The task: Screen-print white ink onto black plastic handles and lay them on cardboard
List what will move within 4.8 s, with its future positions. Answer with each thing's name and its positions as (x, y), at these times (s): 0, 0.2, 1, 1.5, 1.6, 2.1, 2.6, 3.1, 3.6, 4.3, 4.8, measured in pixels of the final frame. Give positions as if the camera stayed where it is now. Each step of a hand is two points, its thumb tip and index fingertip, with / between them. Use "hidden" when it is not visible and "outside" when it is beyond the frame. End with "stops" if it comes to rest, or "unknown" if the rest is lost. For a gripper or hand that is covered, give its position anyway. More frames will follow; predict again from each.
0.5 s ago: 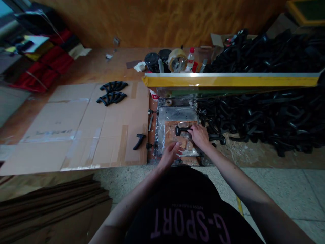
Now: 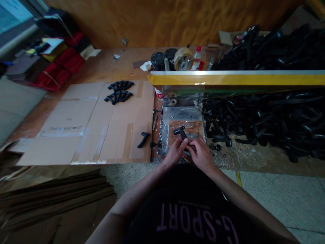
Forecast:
aluminium screen-printing frame: (218, 81) (218, 81) (218, 81) (218, 81) (218, 81) (218, 81) (218, 81) (218, 81) (217, 93) (198, 131) (197, 131)
black plastic handle: (182, 134) (184, 134) (160, 132) (134, 137) stops
black plastic handle: (144, 140) (144, 140) (144, 140) (144, 140) (144, 140) (143, 136) (183, 128) (186, 129) (194, 123) hidden hidden
left hand: (188, 140)/(189, 141) (188, 141)/(188, 144) (163, 136)/(161, 138) (136, 139)/(134, 140) (137, 140)/(134, 139) (146, 142)/(143, 142) (189, 149)/(188, 139) (176, 137)/(177, 134) (147, 89)/(166, 90) (170, 138)/(165, 130) (170, 138)/(166, 131)
right hand: (187, 146)/(188, 148) (189, 147)/(190, 150) (198, 143)/(203, 149) (199, 141)/(205, 146) (198, 142)/(205, 146) (195, 141)/(196, 142) (186, 133)/(185, 128) (191, 133)/(184, 130) (236, 100)/(233, 98) (193, 89)/(197, 88) (198, 92)/(193, 89)

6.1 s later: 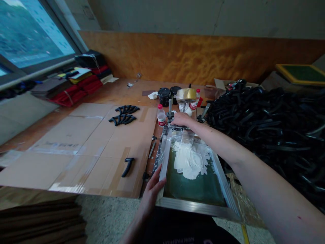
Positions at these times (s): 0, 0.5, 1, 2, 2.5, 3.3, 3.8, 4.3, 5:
right hand: (171, 124)/(175, 121) (176, 124)/(172, 122) (168, 125)/(176, 122) (169, 125)/(172, 122) (180, 123)/(184, 120) (191, 124)/(188, 121) (192, 127)/(191, 128) (191, 123)/(195, 122) (196, 124)/(191, 126)

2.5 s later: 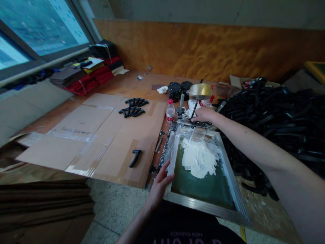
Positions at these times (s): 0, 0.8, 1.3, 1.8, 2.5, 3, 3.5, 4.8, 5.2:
right hand: (191, 120)/(196, 117) (202, 122)/(199, 119) (204, 125)/(202, 126) (202, 121)/(206, 120) (207, 122)/(202, 124) (206, 125)/(202, 122) (206, 126)/(202, 123) (202, 123)/(205, 120) (203, 120)/(207, 121)

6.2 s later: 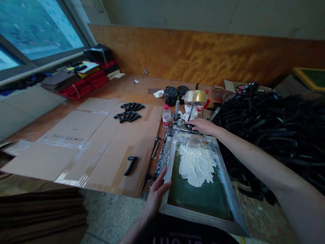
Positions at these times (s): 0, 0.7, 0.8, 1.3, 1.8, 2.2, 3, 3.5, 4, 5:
aluminium screen-printing frame: (199, 174) (198, 173) (198, 173) (197, 174) (197, 173) (197, 172) (219, 154) (200, 177) (194, 170) (199, 177)
small ink squeegee: (194, 142) (194, 142) (194, 142) (194, 142) (194, 142) (194, 142) (194, 142) (194, 142) (189, 159) (194, 145)
left hand: (169, 181)/(166, 167) (168, 180)/(164, 168) (168, 180)/(165, 167) (170, 181)/(165, 167) (170, 181)/(166, 166) (169, 180)/(165, 167) (174, 143)/(181, 139) (169, 177)/(170, 169) (169, 180)/(166, 169) (167, 175)/(168, 165)
right hand: (192, 128)/(187, 123) (190, 128)/(190, 124) (189, 127)/(192, 124) (188, 127)/(191, 124) (189, 128)/(188, 125) (188, 125)/(190, 124) (239, 173)/(234, 165) (228, 152)/(227, 143) (192, 164)/(190, 161) (198, 144)/(199, 132)

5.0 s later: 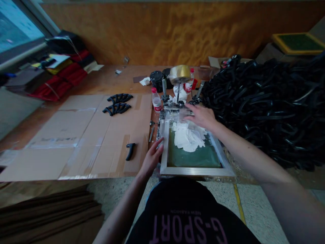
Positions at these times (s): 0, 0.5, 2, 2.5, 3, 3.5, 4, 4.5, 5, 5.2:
aluminium screen-printing frame: (192, 142) (207, 113) (201, 125) (192, 141) (191, 143) stops
left hand: (163, 145)/(164, 139) (157, 109)/(166, 108) (156, 118)/(166, 120) (164, 142)/(163, 138) (170, 153)/(165, 147) stops
right hand: (187, 116)/(187, 105) (206, 126)/(204, 127) unknown

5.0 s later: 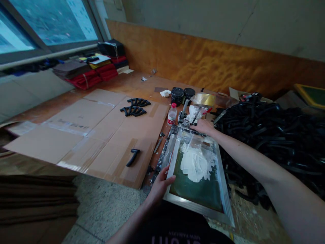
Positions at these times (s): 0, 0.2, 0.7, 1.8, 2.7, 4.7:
right hand: (190, 127)/(198, 127) (191, 127)/(196, 127) (194, 130)/(195, 127) (197, 130)/(192, 124) (203, 131)/(201, 130) (220, 139)/(217, 134)

